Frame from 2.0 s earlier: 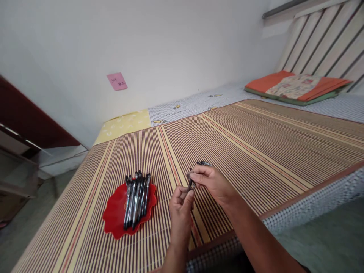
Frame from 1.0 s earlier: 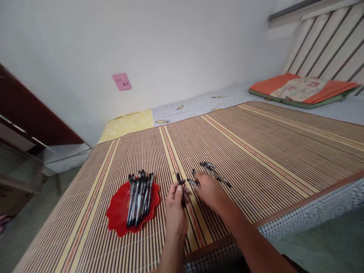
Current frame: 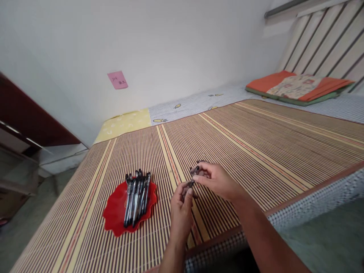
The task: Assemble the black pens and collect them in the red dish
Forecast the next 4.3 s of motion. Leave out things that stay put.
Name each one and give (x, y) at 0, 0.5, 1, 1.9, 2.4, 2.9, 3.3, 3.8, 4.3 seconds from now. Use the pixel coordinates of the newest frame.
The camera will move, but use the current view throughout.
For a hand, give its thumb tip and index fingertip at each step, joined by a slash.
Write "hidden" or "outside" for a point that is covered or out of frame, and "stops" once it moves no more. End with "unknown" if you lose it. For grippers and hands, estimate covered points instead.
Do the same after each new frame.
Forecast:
black gel pen: (188, 188) (189, 183) (137, 181) (147, 187) (153, 190) (146, 194) (151, 197) stops
left hand: (192, 188)/(194, 184) (194, 188)/(190, 184) (142, 190)/(138, 190) (148, 196)/(147, 194) (152, 196)/(149, 197) (142, 196)/(138, 198) (149, 187)/(146, 192) (125, 186)/(126, 193) (172, 181)/(172, 187)
right hand: (193, 177)/(193, 177) (189, 183)/(191, 185) (195, 171)/(193, 170) (217, 161)/(217, 163) (213, 171)/(216, 175) (212, 169)/(214, 174) (218, 169)/(217, 172) (219, 169)/(218, 172) (213, 184)/(215, 185)

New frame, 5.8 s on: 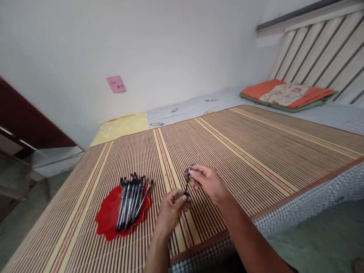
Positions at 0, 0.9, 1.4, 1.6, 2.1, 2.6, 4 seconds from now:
thin black ink refill: (187, 184) hidden hidden hidden hidden hidden (211, 164)
clear pen barrel with black grip: hidden (202, 172) (201, 174) (200, 175) (170, 188) (171, 193) (188, 193)
left hand: (189, 195)/(188, 198) (180, 189)/(179, 189) (179, 188)/(179, 189) (180, 188)/(179, 189) (172, 185)/(173, 183) (173, 186)/(175, 184) (190, 195)/(193, 190)
right hand: (189, 170)/(185, 172) (209, 177)/(208, 178) (208, 181)/(208, 183) (209, 182)/(207, 183) (181, 202)/(183, 203) (185, 195)/(182, 196) (219, 152)/(218, 154)

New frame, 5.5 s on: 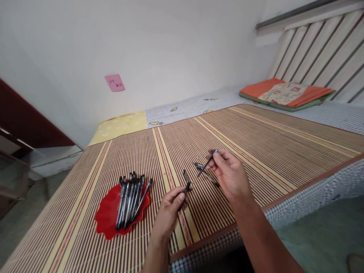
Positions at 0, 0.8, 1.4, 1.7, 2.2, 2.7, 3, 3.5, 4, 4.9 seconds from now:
thin black ink refill: (206, 164) (207, 164) (203, 169) (183, 183) hidden hidden hidden hidden hidden hidden
clear pen barrel with black grip: (185, 191) (185, 192) (184, 193) (179, 196) (180, 197) (179, 194) (179, 191) (181, 187) (174, 187) (178, 185)
clear and black pen cap: (186, 176) (186, 176) (186, 176) (186, 176) (186, 176) (186, 176) (186, 176) (186, 176) (186, 176) (193, 163)
left hand: (186, 193)/(189, 188) (186, 196)/(186, 189) (185, 195)/(185, 189) (181, 191)/(183, 187) (183, 193)/(183, 190) (183, 191)/(181, 190) (184, 190)/(181, 189) (183, 190)/(181, 189) (177, 187)/(176, 186) (180, 188)/(178, 187)
right hand: (213, 153)/(212, 152) (216, 154)/(212, 151) (209, 158)/(205, 156) (184, 178)/(178, 178) (181, 181)/(185, 180) (183, 177)/(182, 176) (182, 178)/(185, 176) (184, 175)/(185, 176) (186, 171)/(183, 171) (191, 167)/(192, 163)

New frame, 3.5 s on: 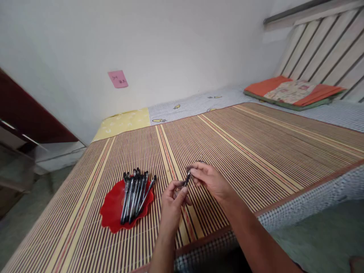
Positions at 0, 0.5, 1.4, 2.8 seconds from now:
clear pen barrel with black grip: (185, 184) (179, 183) (182, 182) (134, 182)
clear and black pen cap: (190, 171) (190, 171) (198, 160) hidden
left hand: (188, 187)/(186, 186) (182, 184)/(181, 183) (185, 185)/(182, 184) (136, 188)/(133, 187)
right hand: (189, 172)/(190, 173) (190, 168)/(187, 168) (195, 164)/(196, 161) (215, 155)/(214, 156)

